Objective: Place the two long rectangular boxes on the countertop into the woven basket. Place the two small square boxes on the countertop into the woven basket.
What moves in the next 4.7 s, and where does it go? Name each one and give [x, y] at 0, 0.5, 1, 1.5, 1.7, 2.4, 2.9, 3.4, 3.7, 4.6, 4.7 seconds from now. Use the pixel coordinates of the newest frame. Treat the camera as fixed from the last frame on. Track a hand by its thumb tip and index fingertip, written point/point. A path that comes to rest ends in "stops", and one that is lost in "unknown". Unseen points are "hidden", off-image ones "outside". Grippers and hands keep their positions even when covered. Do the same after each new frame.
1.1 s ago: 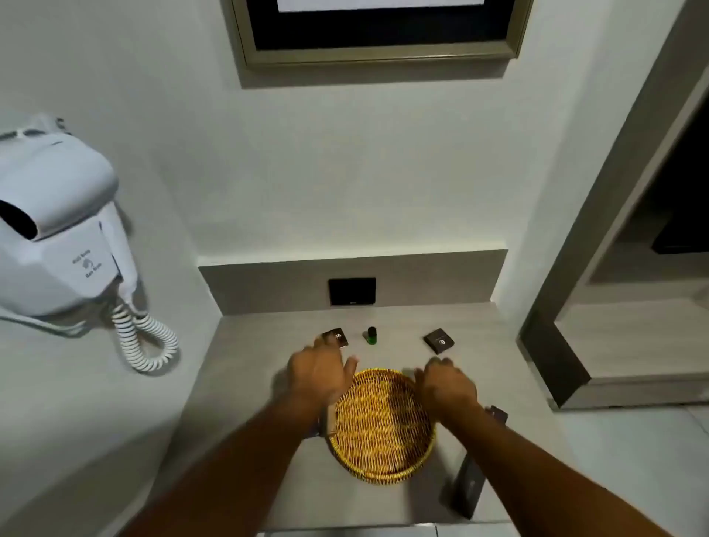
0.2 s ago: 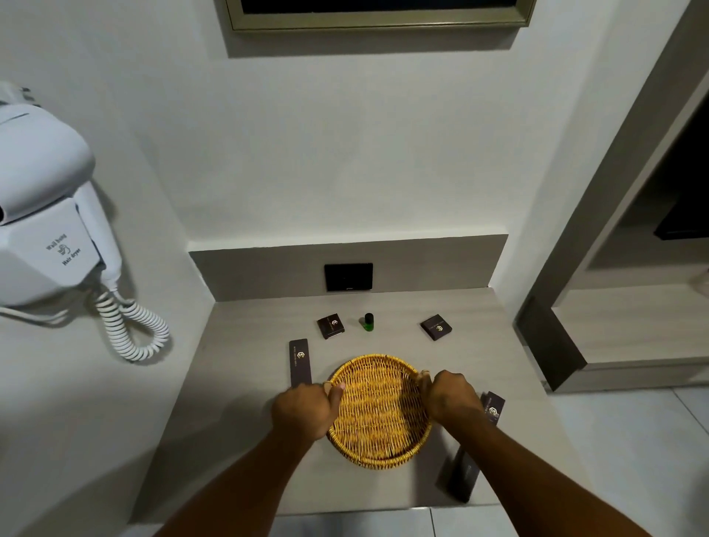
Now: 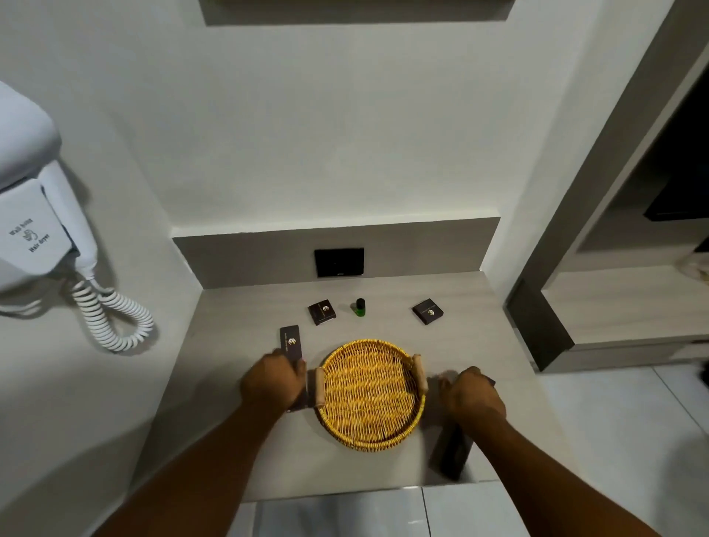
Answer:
long dark rectangular box: [294, 367] [296, 364] [295, 352] [338, 335] [342, 360] [339, 372] stops
long dark rectangular box: [465, 428] [466, 429] [467, 401] [395, 337] [397, 357] [394, 362] stops
left hand: [304, 360]/[282, 372] [313, 370]/[286, 367] [308, 359]/[290, 358] [356, 344]/[323, 328] [358, 373]/[322, 341] [357, 369]/[317, 332] [358, 367]/[316, 331] [353, 366]/[316, 334] [336, 332]/[306, 330] [325, 317]/[324, 300] [326, 312]/[320, 296]
right hand: [443, 380]/[463, 387] [452, 409]/[477, 385] [459, 386]/[478, 356] [384, 332]/[396, 308] [388, 349]/[396, 329] [386, 353]/[397, 334] [389, 356]/[400, 337] [389, 360]/[401, 331] [398, 330]/[417, 323] [418, 306]/[424, 305] [416, 307]/[424, 301]

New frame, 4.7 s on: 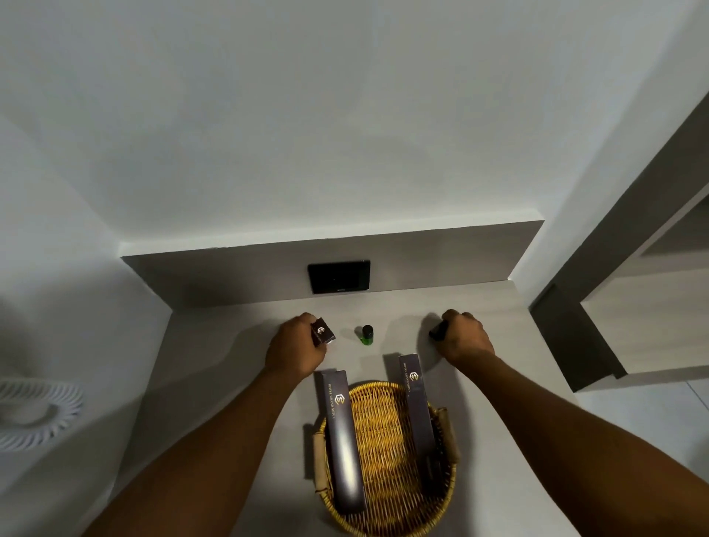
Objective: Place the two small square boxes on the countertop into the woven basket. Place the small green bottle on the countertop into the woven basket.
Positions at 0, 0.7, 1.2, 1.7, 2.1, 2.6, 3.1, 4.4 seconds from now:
small dark square box: [320, 332] [393, 477] [395, 491] [397, 495] [392, 493] stops
small dark square box: [441, 330] [379, 417] [379, 435] stops
small green bottle: [367, 334] [367, 334] [367, 334] [367, 334] [368, 336] [364, 333] [364, 358] [374, 391]
left hand: [324, 344]/[316, 322] [390, 493]/[395, 457] [394, 509]/[397, 477] [405, 520]/[402, 472] [284, 443]/[285, 409] [297, 451]/[296, 426] [300, 460]/[289, 418] [301, 461]/[289, 420]
right hand: [436, 333]/[444, 323] [385, 437]/[370, 397] [381, 450]/[372, 427] [375, 452]/[363, 417] [383, 354]/[369, 335] [369, 341]/[363, 331] [363, 368]/[362, 358] [374, 405]/[376, 390]

